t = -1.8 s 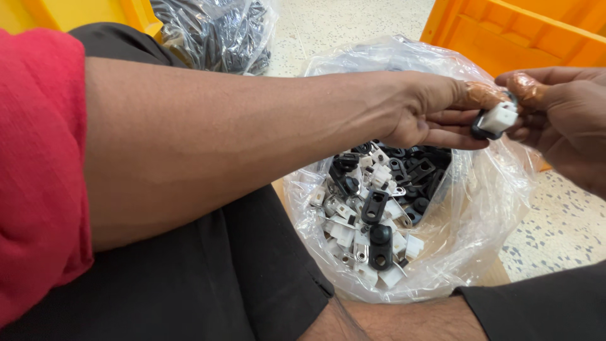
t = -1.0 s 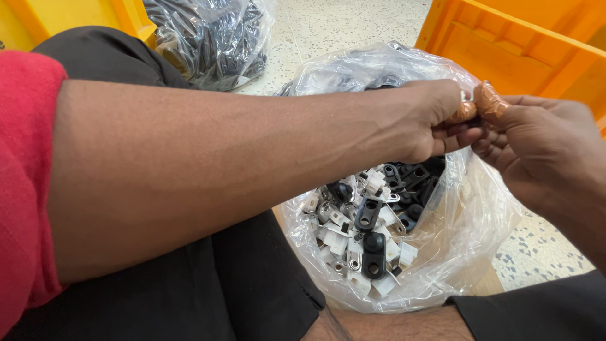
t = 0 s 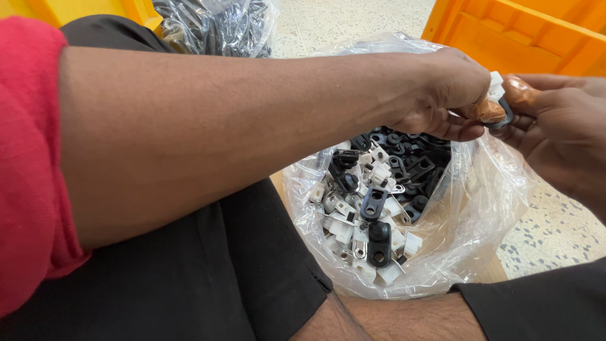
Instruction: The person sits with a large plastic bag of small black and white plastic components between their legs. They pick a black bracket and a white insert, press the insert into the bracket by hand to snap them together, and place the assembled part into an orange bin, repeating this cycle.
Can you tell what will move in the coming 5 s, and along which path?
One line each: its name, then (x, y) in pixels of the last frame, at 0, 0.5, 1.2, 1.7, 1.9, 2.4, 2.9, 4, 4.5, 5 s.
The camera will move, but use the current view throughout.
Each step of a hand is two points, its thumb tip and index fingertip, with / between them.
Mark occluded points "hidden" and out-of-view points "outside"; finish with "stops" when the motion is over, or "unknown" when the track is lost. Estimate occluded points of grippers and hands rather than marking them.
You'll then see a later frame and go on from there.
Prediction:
black bracket with white insert: (499, 97) (493, 69) hidden hidden hidden hidden hidden hidden hidden hidden
black plastic bracket: hidden hidden hidden hidden hidden hidden (456, 98) (502, 81) (479, 84) (478, 99)
white insert with metal tab: hidden hidden hidden hidden hidden (435, 138) (476, 95) (488, 108) (499, 73) (502, 74)
left hand: (496, 97)/(503, 110) (487, 75)/(499, 67) (409, 151)/(421, 149) (382, 171)/(399, 157) (399, 154)/(400, 142) (430, 101)/(422, 108) (460, 81)/(457, 93) (494, 88)/(499, 70) (481, 60)/(472, 90) (472, 80)/(478, 80)
right hand: (518, 91)/(498, 81) (552, 62)/(512, 80) (562, 58)/(535, 71) (415, 176)/(424, 184) (398, 209)/(413, 196) (456, 147)/(439, 136) (504, 109)/(491, 90) (512, 98)/(486, 95) (499, 78)/(501, 69) (519, 89)/(512, 66)

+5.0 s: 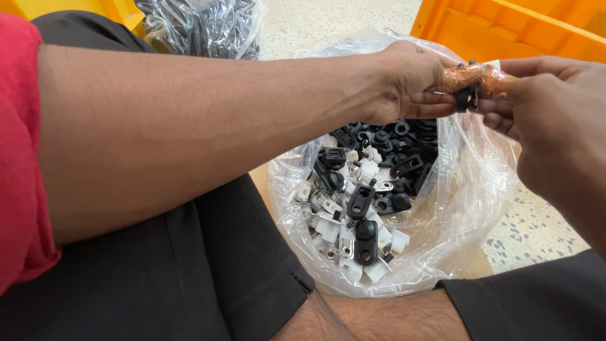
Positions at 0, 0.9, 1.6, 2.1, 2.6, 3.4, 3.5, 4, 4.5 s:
black plastic bracket: (466, 95) (479, 89) (485, 103) (459, 109) (467, 88) (500, 101) (495, 102) hidden hidden
white insert with metal tab: (490, 70) (484, 70) (501, 90) (475, 96) (453, 65) (495, 69) (490, 70) hidden hidden
left hand: (461, 76)/(466, 76) (471, 60)/(478, 78) (500, 74)/(492, 86) (477, 77)/(465, 94) (465, 72)/(470, 87) (500, 69)/(502, 90) (505, 68)/(502, 89) (465, 97)/(459, 93) (410, 187)/(415, 170)
right hand: (505, 85)/(499, 62) (513, 65)/(498, 62) (531, 42)/(498, 55) (503, 60)/(476, 76) (502, 64)/(484, 82) (512, 63)/(492, 66) (510, 73)/(495, 65) (535, 23)/(514, 37) (503, 93)/(486, 105)

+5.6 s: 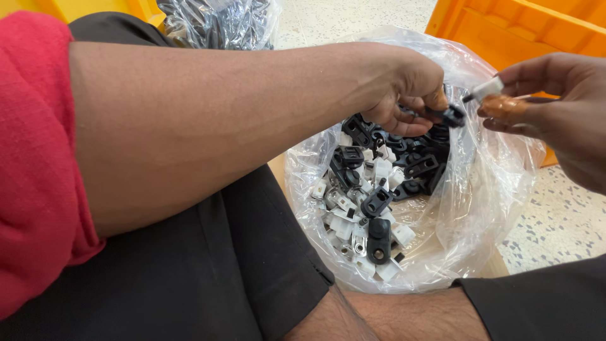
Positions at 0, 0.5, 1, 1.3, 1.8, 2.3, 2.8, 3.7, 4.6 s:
black plastic bracket: (451, 116) (466, 69) (501, 83) (481, 91) (483, 102) (485, 75) (490, 74) (498, 67) (489, 78)
white insert with metal tab: (487, 90) (495, 82) (491, 113) (501, 90) (505, 83) (516, 48) (518, 53) (527, 47) (518, 46)
left hand: (447, 102)/(442, 110) (482, 77)/(478, 83) (492, 99)/(494, 72) (489, 75)/(480, 107) (475, 92)/(489, 85) (482, 56)/(496, 59) (496, 43)/(495, 68) (504, 41)/(505, 59) (492, 65)/(509, 50)
right hand: (499, 104)/(501, 83) (501, 98)/(501, 81) (512, 104)/(487, 101) (518, 109)/(502, 92) (522, 107)/(514, 87) (515, 52)/(522, 46) (516, 58)/(527, 46) (544, 59)/(529, 47) (541, 63)/(538, 45)

